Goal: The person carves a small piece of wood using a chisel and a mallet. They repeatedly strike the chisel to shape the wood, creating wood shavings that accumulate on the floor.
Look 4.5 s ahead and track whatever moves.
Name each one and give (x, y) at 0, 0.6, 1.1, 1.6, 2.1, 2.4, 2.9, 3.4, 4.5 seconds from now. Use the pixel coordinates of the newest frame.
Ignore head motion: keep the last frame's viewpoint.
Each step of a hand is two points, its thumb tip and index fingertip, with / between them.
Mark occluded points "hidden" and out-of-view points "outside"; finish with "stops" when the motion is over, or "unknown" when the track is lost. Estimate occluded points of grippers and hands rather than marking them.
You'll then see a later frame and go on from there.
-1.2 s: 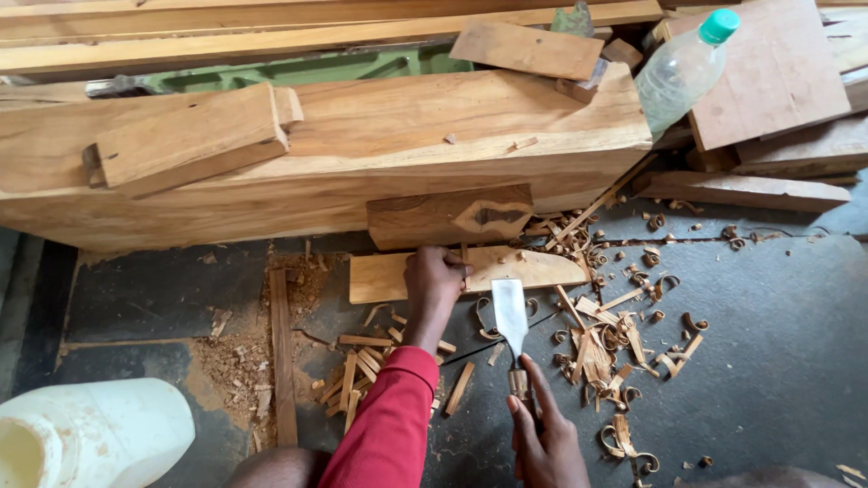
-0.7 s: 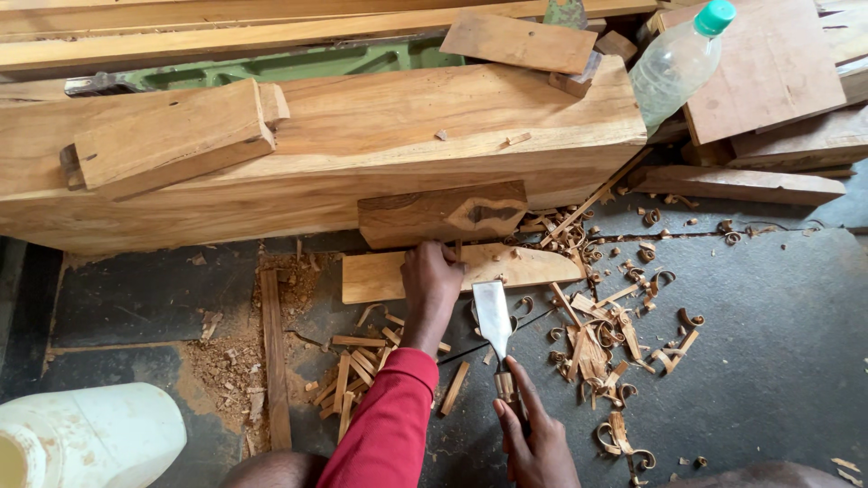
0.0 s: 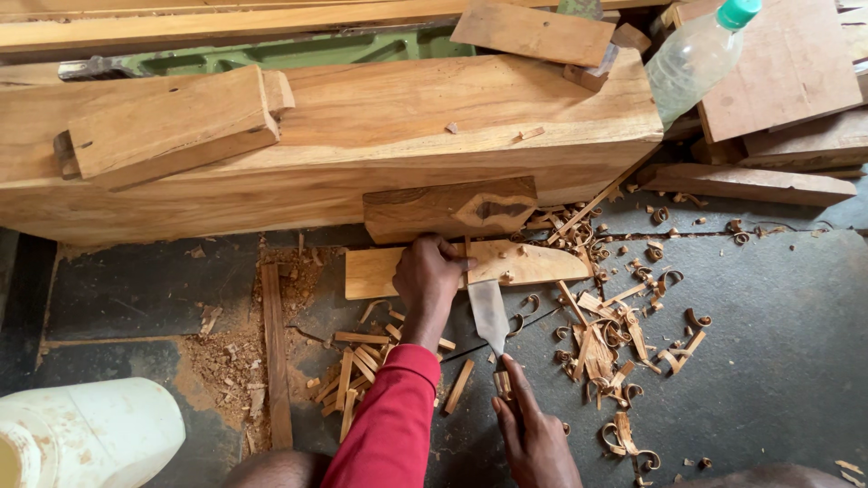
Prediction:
wide-bladed chisel: (498, 350) (494, 338) (485, 286) (570, 340) (521, 338) (498, 340) (493, 346) (486, 327) (540, 348)
left hand: (475, 262)/(453, 263) (493, 303)/(416, 242) (483, 254)/(433, 244) (470, 257)/(468, 232) (451, 251)/(449, 254) (461, 255)/(453, 258) (475, 257)/(442, 257) (481, 282)/(386, 236) (462, 262)/(448, 253)
right hand: (499, 400)/(511, 348) (490, 388)/(506, 340) (480, 328)/(497, 283) (560, 383)/(580, 342) (517, 391)/(537, 338) (497, 394)/(511, 341) (491, 394)/(506, 343) (482, 372)/(498, 324) (534, 393)/(553, 355)

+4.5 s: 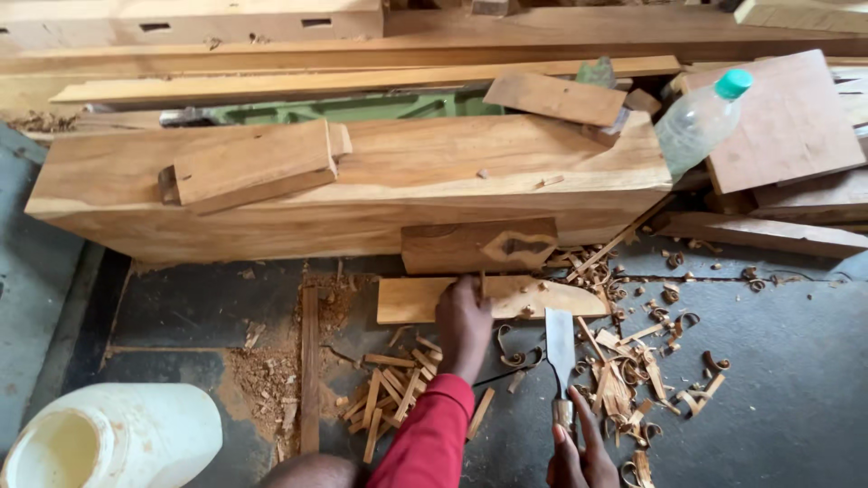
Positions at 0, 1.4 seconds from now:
wide-bladed chisel: (563, 382) (608, 356)
left hand: (490, 295)/(478, 286) (500, 391)/(483, 370)
right hand: (556, 425)/(576, 390) (597, 404)/(617, 360)

